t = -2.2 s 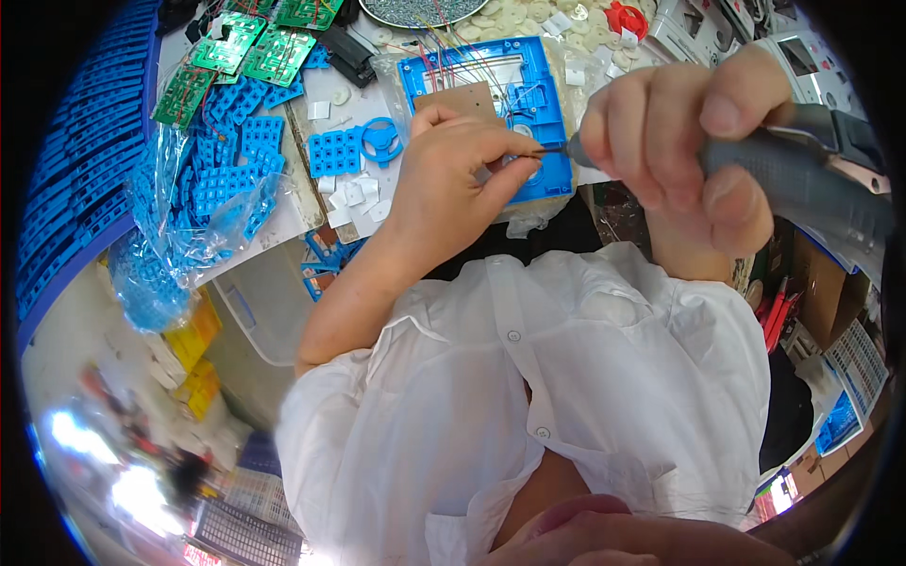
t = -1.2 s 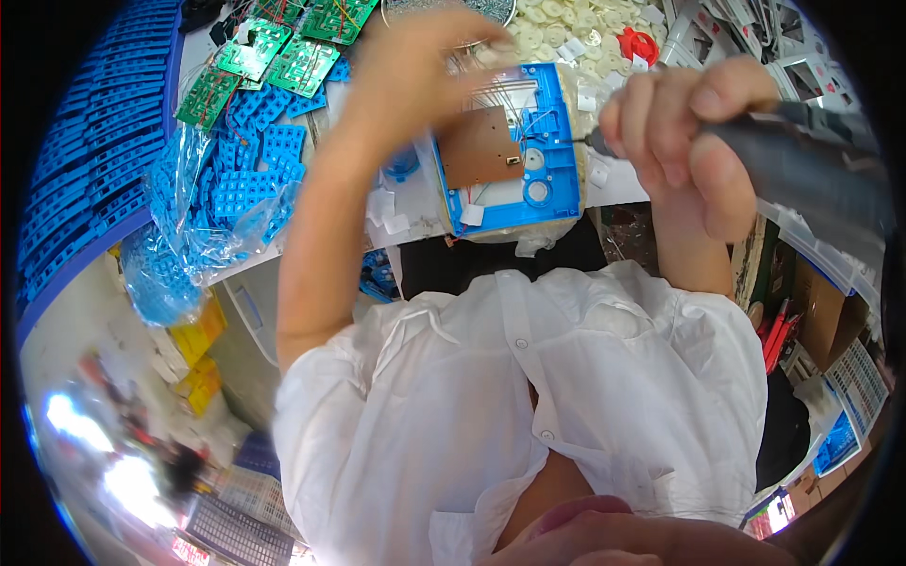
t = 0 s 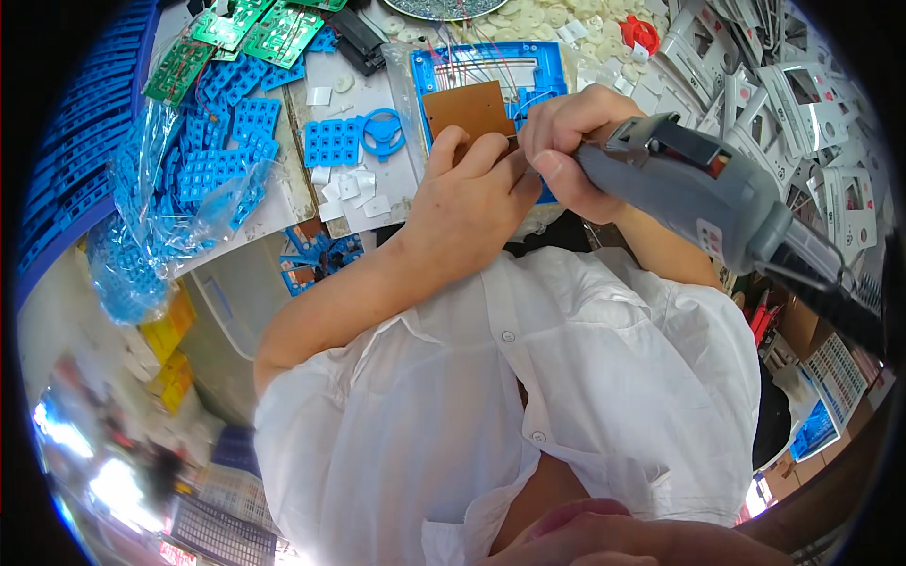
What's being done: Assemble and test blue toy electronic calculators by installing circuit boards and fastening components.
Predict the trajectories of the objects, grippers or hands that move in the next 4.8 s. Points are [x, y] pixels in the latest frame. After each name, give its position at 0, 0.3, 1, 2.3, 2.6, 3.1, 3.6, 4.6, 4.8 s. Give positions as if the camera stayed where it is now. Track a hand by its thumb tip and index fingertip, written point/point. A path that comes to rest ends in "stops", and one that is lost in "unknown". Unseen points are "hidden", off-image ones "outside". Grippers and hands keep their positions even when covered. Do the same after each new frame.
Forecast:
gray electric screwdriver: [687, 195] [756, 163] [764, 243] [777, 189] [751, 196] [713, 163] [710, 159] [725, 141] [727, 140]
left hand: [510, 201]/[521, 188] [515, 199]/[521, 186] [518, 195]/[520, 184] [476, 132]/[475, 116] [448, 153]/[452, 145] [452, 164]/[456, 155] [448, 155]/[446, 149] [450, 142]/[448, 135] [455, 127]/[452, 119]
right hand: [528, 154]/[552, 145] [621, 157]/[617, 100] [692, 300]/[687, 201] [691, 221]/[675, 135] [644, 227]/[627, 137] [596, 216]/[576, 121] [573, 198]/[559, 116] [617, 167]/[598, 93] [626, 170]/[599, 95]

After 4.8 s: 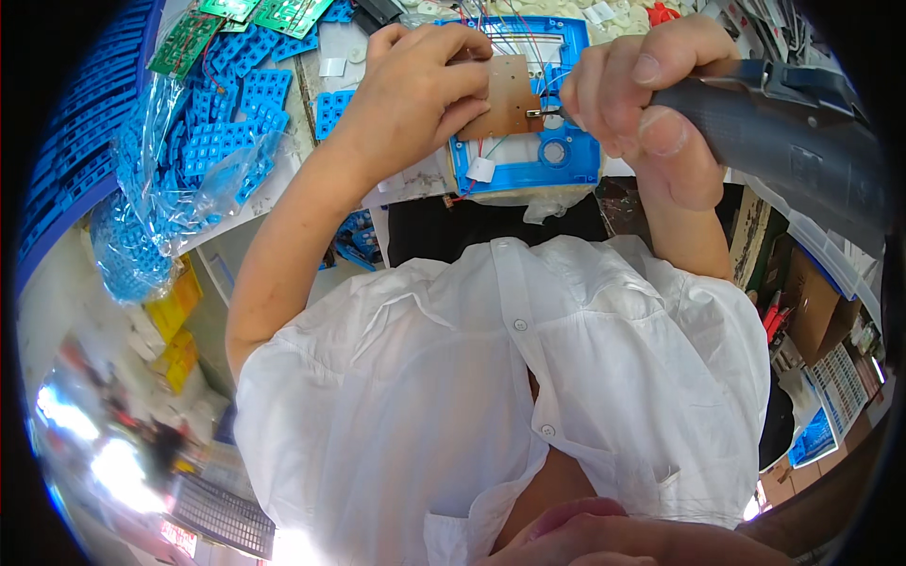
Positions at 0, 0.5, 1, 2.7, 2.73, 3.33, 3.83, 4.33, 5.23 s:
gray electric screwdriver: [772, 134] [770, 134] [771, 132] [754, 151] [756, 156] [790, 107] [732, 71] [703, 57] [663, 27]
left hand: [476, 103]/[474, 95] [474, 96]/[466, 86] [463, 135]/[456, 127] [483, 127]/[490, 119] [488, 127]/[492, 120] outside outside [480, 49]/[485, 38] [482, 132]/[469, 110]
right hand: [669, 154]/[644, 73] [682, 161]/[650, 75] [673, 146]/[657, 70] [602, 189]/[570, 92] [623, 201]/[586, 98] [656, 93]/[637, 28] [585, 61]/[581, 21] [542, 44]/[561, 37] [451, 57]/[462, 23]

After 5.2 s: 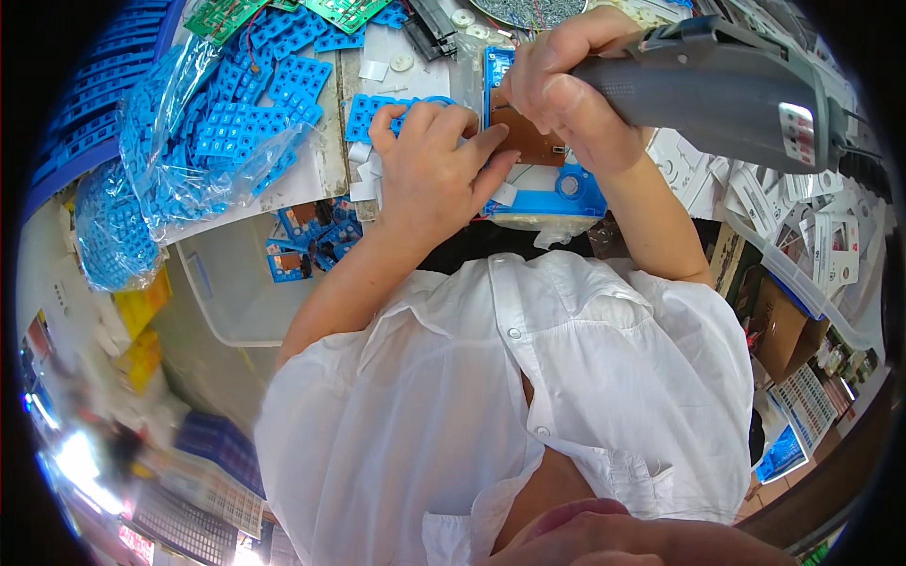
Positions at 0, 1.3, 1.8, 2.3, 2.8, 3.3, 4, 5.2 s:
gray electric screwdriver: [694, 96] hidden hidden hidden [693, 52] hidden hidden hidden
small dark wired component: hidden [482, 222] [525, 119] [518, 91] stops
small copper-colored wired disc: hidden hidden [510, 204] [510, 204] [517, 182] [524, 160] [517, 163] [518, 167]
left hand: [507, 158]/[499, 136] [466, 226]/[464, 220] [510, 150]/[499, 149] [502, 207]/[492, 195] [502, 201]/[504, 195] [516, 161]/[510, 161] [508, 176]/[507, 173] [501, 184]/[504, 178]
right hand: [534, 92]/[542, 62] [510, 206]/[499, 176] [538, 211]/[538, 186] [526, 167]/[509, 144] [523, 145]/[496, 123] [541, 179]/[539, 165] stops

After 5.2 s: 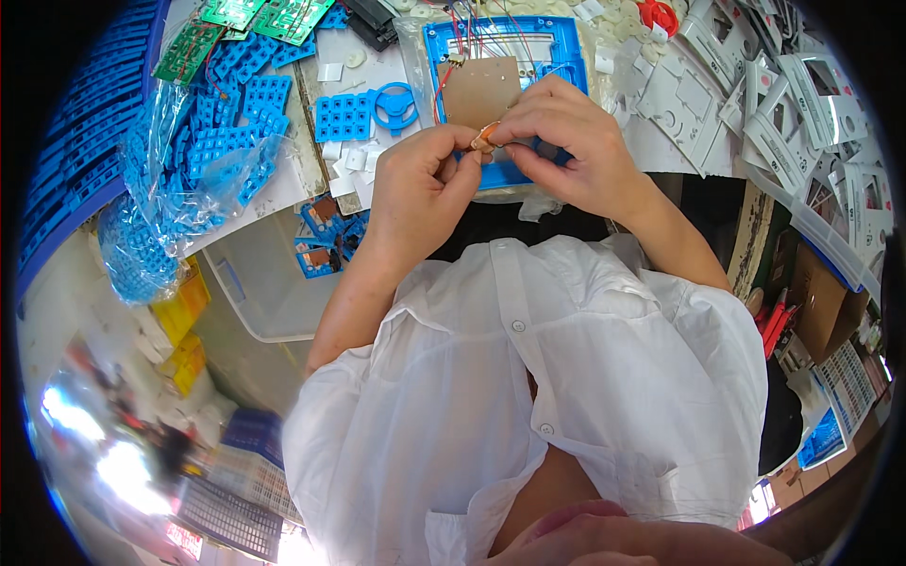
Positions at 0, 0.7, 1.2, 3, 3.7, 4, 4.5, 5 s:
small copper-colored wired disc: [484, 137] [486, 138] [490, 140] [501, 131] [507, 133] [499, 140] [487, 151] [481, 151]
left hand: [476, 158]/[478, 151] [475, 151]/[477, 151] [480, 161]/[481, 152] [490, 150]/[491, 143] [489, 138]/[495, 136] [502, 135]/[490, 141] [475, 145]/[470, 136] [481, 147]/[477, 145]
right hand: [517, 149]/[498, 135] [516, 150]/[500, 134] [517, 148]/[505, 135] [522, 154]/[523, 142] [524, 145]/[520, 140] [524, 170]/[512, 159] [539, 170]/[531, 155] [512, 187]/[501, 158]

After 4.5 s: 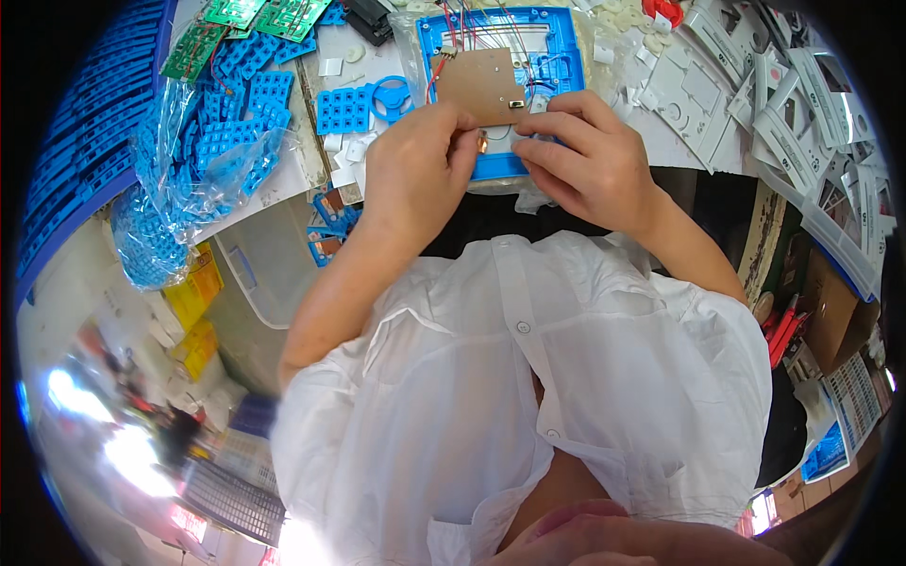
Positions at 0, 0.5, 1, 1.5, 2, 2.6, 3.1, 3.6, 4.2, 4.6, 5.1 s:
small dark wired component: [447, 51] [447, 51] [447, 51] [447, 51] [447, 51] [460, 64] [506, 103] [549, 130] [556, 119] [566, 160] [576, 166]
white adhesive backing square: hidden hidden [473, 139] [371, 146] [376, 122] [357, 108] [342, 97] stops
left hand: [472, 137]/[466, 127] [477, 139]/[473, 137] [466, 150]/[466, 117] [372, 170]/[354, 146] [362, 131]/[357, 108] [447, 83]/[425, 79] [487, 103]/[484, 87] [526, 138]/[524, 125] [454, 173]/[470, 139] [513, 195]/[527, 163] [526, 181]/[559, 163]
right hand: [537, 162]/[526, 146] [509, 179]/[497, 149] [508, 179]/[491, 146] [502, 178]/[475, 143] [512, 195]/[480, 139] [524, 191]/[484, 146] [524, 189]/[493, 154] [560, 137]/[544, 120] [568, 129]/[565, 113] [576, 174]/[577, 165] [584, 176]/[582, 159]

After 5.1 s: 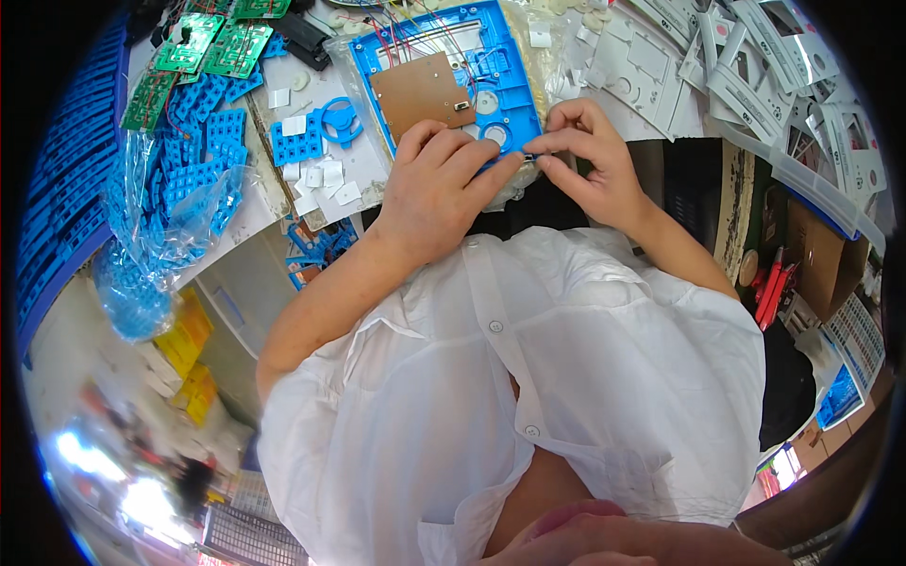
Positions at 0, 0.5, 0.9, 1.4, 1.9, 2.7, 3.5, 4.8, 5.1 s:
long red wire: hidden hidden hidden hidden [594, 34] hidden [587, 132] stops
left hand: [484, 181]/[513, 157] [482, 186]/[516, 160] [460, 162]/[473, 137] [433, 92]/[430, 78] [449, 87]/[453, 75] [395, 56]/[372, 39] [413, 65]/[386, 51] [427, 135]/[445, 87] [425, 143]/[446, 98]
right hand: [541, 165]/[536, 149] [532, 159]/[550, 129] [529, 95]/[537, 83] [519, 105]/[513, 94] [494, 56]/[491, 47] [462, 44]/[456, 28] [462, 29]/[459, 15] [464, 109]/[441, 98] [408, 20]/[404, 8]

